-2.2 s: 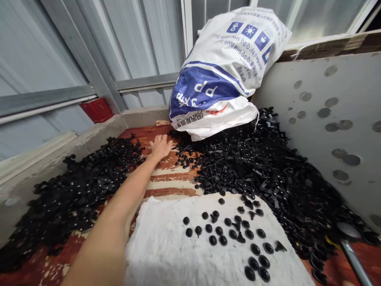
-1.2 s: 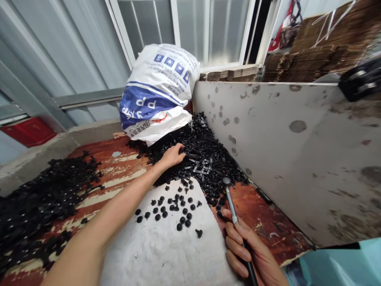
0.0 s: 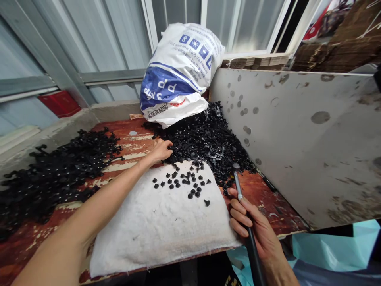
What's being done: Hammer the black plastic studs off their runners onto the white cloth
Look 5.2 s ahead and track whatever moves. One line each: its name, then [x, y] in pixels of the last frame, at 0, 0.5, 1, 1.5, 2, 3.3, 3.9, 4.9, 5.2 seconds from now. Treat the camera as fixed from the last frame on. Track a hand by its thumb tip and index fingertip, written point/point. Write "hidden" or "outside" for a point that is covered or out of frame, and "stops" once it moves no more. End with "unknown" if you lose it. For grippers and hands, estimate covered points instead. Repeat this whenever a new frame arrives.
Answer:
small mallet with yellow tip: [243, 211] [243, 205] [244, 209] [231, 233] [213, 232] [251, 248] [248, 246] [240, 236] [223, 215]
black plastic scissor-link runner: hidden hidden hidden [197, 231] [197, 254] [177, 205] [178, 204] stops
right hand: [240, 199]/[232, 193] [242, 198]/[234, 193] [239, 202]/[234, 196] [211, 235]/[217, 235] [199, 241]/[203, 239] [247, 251]/[240, 247] [242, 247]/[234, 240] [242, 246]/[228, 216] [232, 234]/[214, 205]

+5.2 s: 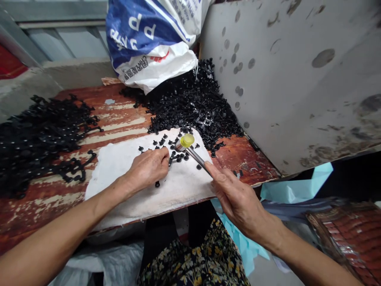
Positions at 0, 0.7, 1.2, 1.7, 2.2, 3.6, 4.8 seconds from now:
small mallet with yellow tip: [210, 170] [209, 164] [215, 170] [215, 179] [215, 175] [230, 177] [230, 185]
black plastic scissor-link runner: [166, 165] [165, 166] [165, 167] [182, 186] [184, 183] [191, 168] [190, 169]
left hand: [164, 160]/[165, 164] [165, 160]/[165, 165] [166, 162]/[166, 169] [186, 173]/[173, 160] [199, 179]/[187, 178] [196, 163]/[189, 164] [194, 163]/[190, 166]
right hand: [217, 184]/[201, 163] [220, 182]/[206, 156] [212, 178]/[201, 162] [201, 183]/[206, 179] [205, 177]/[208, 178] [224, 177]/[220, 177] [245, 199]/[242, 173]

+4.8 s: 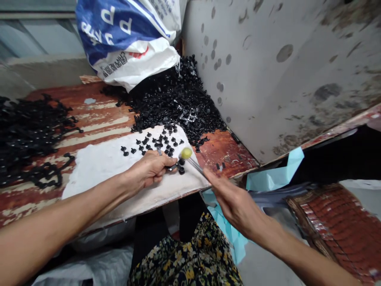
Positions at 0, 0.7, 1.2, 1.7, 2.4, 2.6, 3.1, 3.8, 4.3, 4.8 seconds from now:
small mallet with yellow tip: [207, 177] [206, 171] [206, 169] [206, 170] [203, 169] [200, 164] [202, 161] [193, 166] [196, 167] [194, 164]
black plastic scissor-link runner: [172, 165] [161, 172] [163, 169] [163, 169] [161, 167] [162, 167] [159, 169] [159, 168] [168, 175] [157, 167]
left hand: [177, 159]/[171, 163] [167, 159]/[163, 168] [171, 156]/[161, 169] [171, 156]/[160, 168] [169, 157]/[157, 166] [169, 156]/[159, 165] [168, 158]/[156, 166] [165, 158]/[155, 167] [167, 168]/[164, 163] [159, 155]/[153, 166]
right hand: [222, 190]/[215, 164] [206, 175]/[197, 156] [207, 175]/[199, 156] [207, 175]/[199, 156] [206, 175]/[195, 155] [203, 173]/[191, 152] [205, 172]/[194, 146] [205, 176]/[189, 154] [182, 170]/[187, 170] [186, 166]/[186, 171]

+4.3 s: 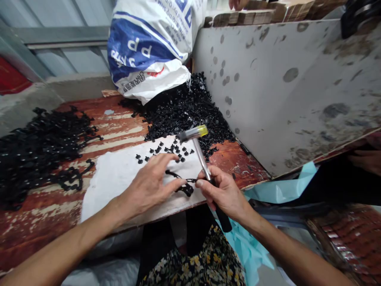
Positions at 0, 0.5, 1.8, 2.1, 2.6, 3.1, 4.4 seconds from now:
small mallet with yellow tip: [208, 176] [206, 173] [217, 171] [214, 170] [201, 168] [201, 167] [227, 162]
black plastic scissor-link runner: [182, 183] [171, 175] [173, 169] [172, 169] [171, 168] [172, 171] hidden
left hand: [182, 177]/[177, 171] [173, 164]/[167, 174] [176, 161]/[167, 170] [177, 161]/[166, 169] [176, 161]/[166, 169] [174, 166]/[168, 174] [53, 114]/[37, 119]
right hand: [196, 178]/[199, 179] [199, 175]/[198, 180] [209, 172]/[211, 177] [210, 171]/[203, 168] [207, 178]/[192, 160] [208, 175]/[192, 156] [219, 153]/[222, 146]

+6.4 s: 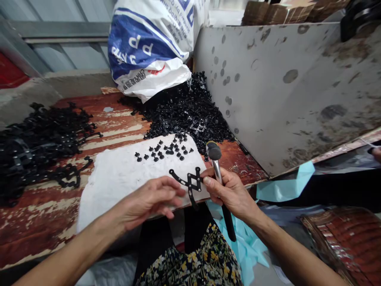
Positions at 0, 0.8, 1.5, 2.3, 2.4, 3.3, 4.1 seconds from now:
small mallet with yellow tip: [220, 184] [227, 218] [229, 221] [228, 220] [230, 213] [210, 156] [211, 163]
black plastic scissor-link runner: [190, 184] [177, 167] stops
left hand: [185, 194]/[182, 190] [176, 160]/[171, 171] [174, 156]/[173, 165] [175, 156]/[172, 166] [176, 157]/[173, 167] [175, 158]/[170, 167] [175, 159]/[170, 168]
right hand: [202, 178]/[201, 180] [221, 207]/[210, 209] [229, 216]/[208, 210] [227, 213]/[208, 207] [229, 206]/[212, 198] [217, 167]/[203, 148] [213, 169]/[201, 153]

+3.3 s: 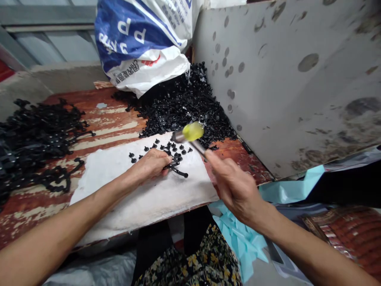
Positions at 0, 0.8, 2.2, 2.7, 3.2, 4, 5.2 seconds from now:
small mallet with yellow tip: [210, 160] [210, 167] [212, 168] [213, 167] [212, 168] [209, 157] [227, 166]
black plastic scissor-link runner: [173, 165] [174, 167] [165, 161] [166, 160] [164, 159] [165, 160] [181, 166]
left hand: [171, 160]/[165, 171] [171, 160]/[165, 172] [170, 156]/[167, 157] [171, 156]/[167, 155] [170, 155]/[167, 156] [170, 155]/[166, 154] [182, 154]/[182, 161]
right hand: [217, 172]/[201, 151] [212, 172]/[199, 155] [207, 165]/[204, 170] [207, 166]/[206, 171] [208, 168]/[207, 173] [215, 167]/[198, 143] [225, 162]/[219, 150]

